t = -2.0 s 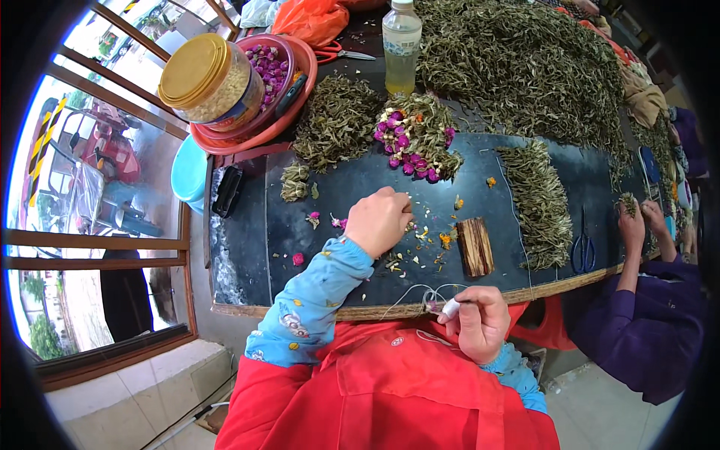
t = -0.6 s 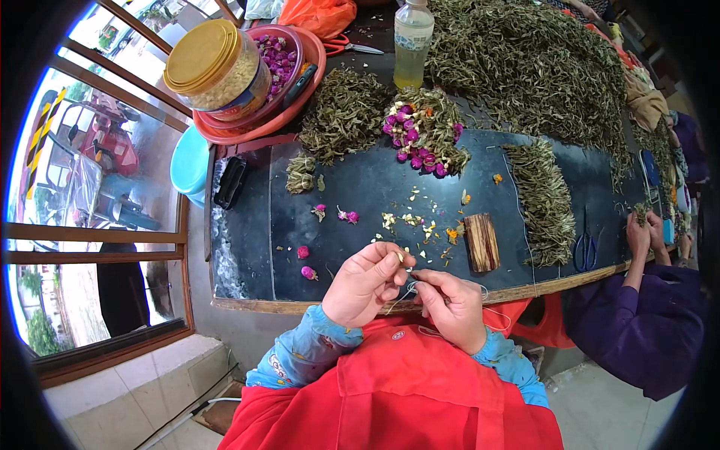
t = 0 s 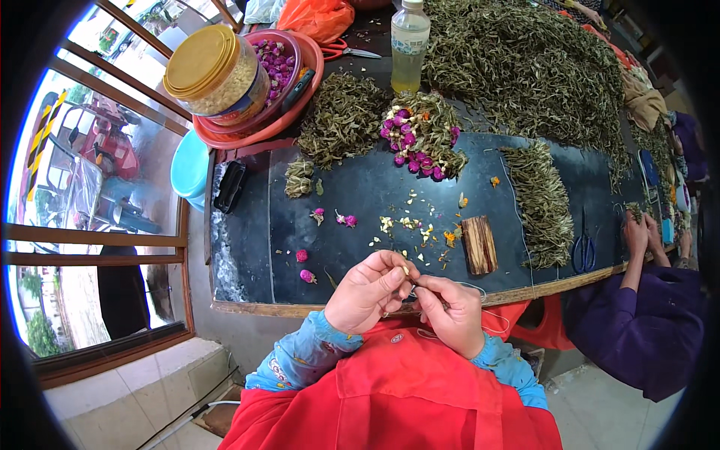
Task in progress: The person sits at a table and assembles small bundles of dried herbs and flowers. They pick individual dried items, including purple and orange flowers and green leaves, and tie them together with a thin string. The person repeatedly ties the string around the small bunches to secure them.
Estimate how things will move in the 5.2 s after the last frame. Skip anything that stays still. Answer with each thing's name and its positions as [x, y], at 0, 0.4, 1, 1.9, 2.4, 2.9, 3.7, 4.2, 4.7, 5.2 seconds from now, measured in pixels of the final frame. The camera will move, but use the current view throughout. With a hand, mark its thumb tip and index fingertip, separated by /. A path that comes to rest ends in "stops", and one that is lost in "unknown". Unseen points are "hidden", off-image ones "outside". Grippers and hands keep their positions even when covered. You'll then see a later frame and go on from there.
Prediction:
needle with white thread: [413, 289] [434, 289] [434, 298] [444, 290] [443, 287] [464, 275] [481, 229] [455, 294] hidden hidden
purple flower with white buds: hidden hidden [427, 295] [459, 288] [460, 285] [462, 282] [465, 233] hidden hidden hidden
small white flower bud: [405, 270] [431, 284] hidden hidden hidden hidden hidden hidden hidden hidden
small orange flower piece: [450, 237] [450, 237] [450, 237] [465, 201] hidden hidden [455, 223] [459, 254] [535, 318] hidden
left hand: [399, 268]/[404, 267] [421, 287]/[426, 280] [400, 280]/[401, 271] [459, 206]/[457, 196] [450, 236]/[453, 227] [462, 238]/[461, 232] [444, 221]/[445, 217] [440, 243]/[449, 239] [537, 301]/[534, 309] [537, 330]/[530, 319]
right hand: [419, 291]/[415, 279] [426, 287]/[432, 277] [483, 318]/[482, 306] [479, 299]/[479, 290] [462, 280]/[461, 271] [501, 254]/[497, 247] [494, 189]/[496, 185] [467, 266]/[469, 252] [478, 383]/[468, 373] [493, 367]/[483, 363]

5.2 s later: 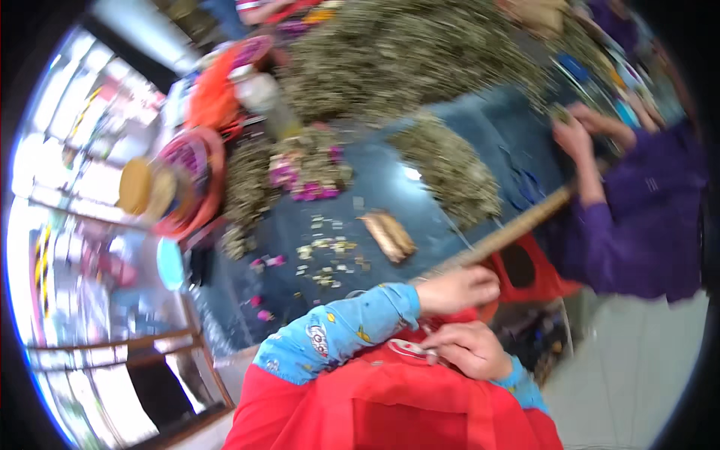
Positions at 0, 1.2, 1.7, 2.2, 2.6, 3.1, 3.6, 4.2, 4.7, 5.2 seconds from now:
large orange dried flower: hidden hidden hidden hidden hidden [232, 259] [252, 285] [305, 282] [314, 284] [332, 287]
left hand: [493, 290]/[490, 282] [195, 227]/[201, 218] [193, 205]/[196, 200] [204, 220]/[212, 214] [192, 226]/[195, 215] [229, 266]/[227, 257] [250, 287]/[244, 282] [299, 288]/[295, 276] [301, 289]/[300, 280] [320, 297]/[317, 282]
right hand: [438, 345]/[422, 344] [358, 288]/[350, 289] [348, 298]/[340, 298] [355, 303]/[347, 300] [355, 305]/[347, 301] [354, 308]/[346, 306] [358, 301]/[345, 294] [331, 292]/[323, 287] [334, 294]/[327, 288] [339, 287]/[336, 288]

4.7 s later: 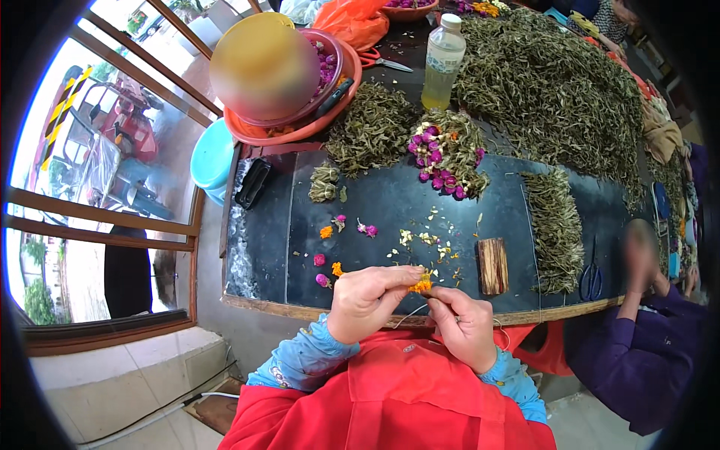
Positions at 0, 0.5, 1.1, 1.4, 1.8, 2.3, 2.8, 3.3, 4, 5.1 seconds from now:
needle with white thread: [416, 309] [416, 311] [417, 311] [414, 313] [414, 313] [458, 327] [501, 339] [448, 322] [442, 297] [372, 275]
large orange dried flower: [421, 285] [434, 295] [438, 297] [436, 295] [433, 293] [441, 299] hidden hidden [412, 293] [156, 191]
small tied bundle of green leaves: [326, 175] [326, 175] [333, 162] [410, 255] [421, 260] [443, 281] [447, 293] [433, 295] [417, 270] [151, 174]
left hand: [404, 284]/[414, 277] [417, 300]/[428, 287] [336, 174]/[336, 158] [399, 243]/[410, 231] [422, 266]/[424, 244] [424, 291]/[452, 270] [425, 302]/[449, 282] [426, 289]/[447, 273] [410, 239]/[434, 253] [146, 154]/[179, 148]
right hand: [432, 303]/[428, 293] [438, 296]/[432, 295] [448, 303]/[444, 301] [445, 301]/[440, 297] [443, 302]/[438, 299] [447, 298]/[445, 296] [443, 300]/[443, 297] [467, 288]/[466, 275] [472, 227]/[466, 219] [531, 405]/[532, 405]

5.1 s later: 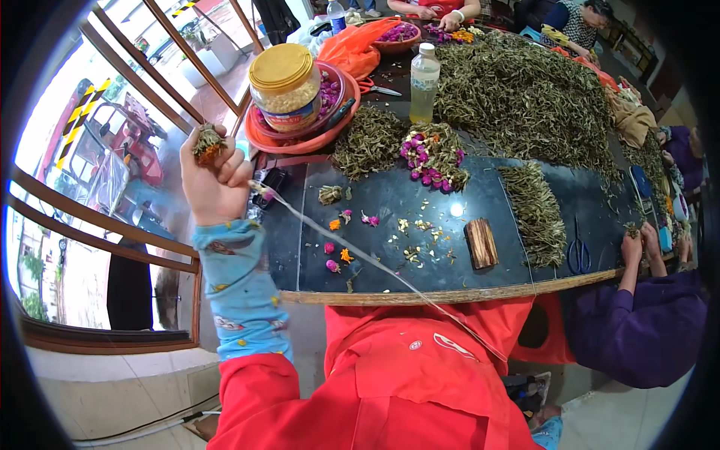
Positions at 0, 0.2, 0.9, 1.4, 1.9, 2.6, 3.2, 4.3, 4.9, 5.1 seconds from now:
needle with white thread: [377, 265] [367, 283] [380, 275] [374, 258] [376, 262] [412, 196] [403, 241] [419, 218] [375, 231] [376, 243]
purple flower with white buds: [268, 193] [283, 228] [355, 254] [372, 233] hidden hidden hidden hidden hidden hidden
large orange dried flower: [209, 156] [251, 178] [328, 209] [345, 194] [319, 201] [398, 252] [243, 274] hidden [220, 218] [197, 199]
small tied bundle of green leaves: [207, 143] [250, 158] [327, 181] [342, 174] [316, 180] [398, 232] [242, 259] [294, 228] [219, 202] [195, 184]
left hand: [207, 126]/[235, 126] [231, 134]/[266, 142] [298, 151]/[353, 170] [320, 153]/[360, 167] [301, 159]/[335, 174] [391, 209]/[415, 225] [244, 243]/[261, 246] [296, 212]/[309, 226] [203, 187]/[226, 189] [185, 169]/[204, 177]
right hand: [542, 403]/[543, 403] [547, 347]/[548, 342] [371, 245]/[358, 232] [382, 245]/[383, 237] [436, 273]/[435, 263] [435, 168]/[416, 165] [608, 215]/[605, 200] [540, 231]/[534, 224] [578, 310]/[575, 309] [569, 334]/[570, 333]

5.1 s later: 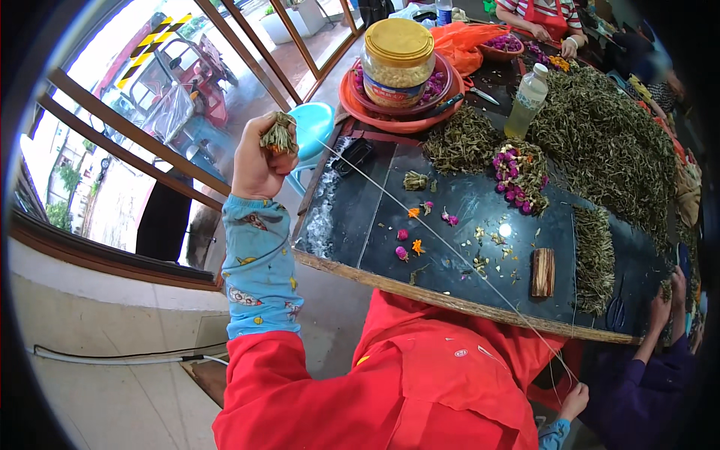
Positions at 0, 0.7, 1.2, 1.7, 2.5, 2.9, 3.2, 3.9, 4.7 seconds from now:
needle with white thread: [444, 243] [493, 312] [518, 302] [537, 320] [544, 292] [541, 264] [550, 276] [497, 279] [503, 280]
purple flower with white buds: hidden [445, 249] [521, 290] [514, 299] hidden hidden hidden [467, 172] [467, 172]
large orange dried flower: [277, 150] [448, 213] [529, 259] [527, 280] hidden hidden hidden [470, 191] [470, 191]
small tied bundle of green leaves: [279, 134] [456, 198] [533, 247] [528, 262] [535, 282] [526, 257] [495, 202] [478, 188] [478, 188]
left hand: [270, 116]/[290, 130] [441, 176]/[467, 200] [527, 245]/[535, 241] [532, 271]/[537, 262] [538, 284]/[538, 276] [535, 266]/[530, 254] [498, 214]/[502, 199] [499, 270]/[503, 268] [497, 287]/[508, 268]
right hand: [580, 383]/[581, 382] [570, 371]/[575, 365] [509, 292]/[528, 284] [558, 288]/[563, 281] [552, 300]/[549, 297] [550, 268]/[550, 271] [554, 279]/[554, 280] [500, 287]/[502, 283] [506, 281]/[502, 285]

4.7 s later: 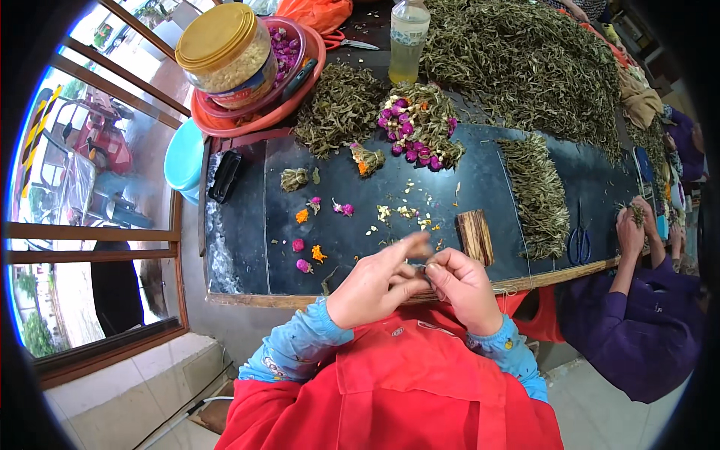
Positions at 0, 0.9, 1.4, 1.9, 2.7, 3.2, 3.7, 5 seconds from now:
needle with white thread: [425, 268] [415, 274] [388, 277] [355, 312] [374, 314] [452, 278] [431, 270] [395, 281]
purple dried flower: [304, 265] [304, 265] [304, 265] [304, 265] [304, 265] [304, 265] [306, 267] [379, 259]
left hand: [419, 279]/[428, 253] [396, 292]/[405, 258] [329, 282]/[340, 273] [181, 321]/[181, 319] [346, 333]/[345, 323] [293, 220]/[288, 216] [304, 270]/[304, 255] [364, 255]/[369, 247]
right hand: [430, 267]/[427, 271] [428, 284]/[428, 281] [445, 277]/[442, 266] [474, 272]/[468, 255] [518, 275]/[518, 246] [468, 276]/[455, 263] [447, 268]/[432, 255] [409, 280]/[401, 274]

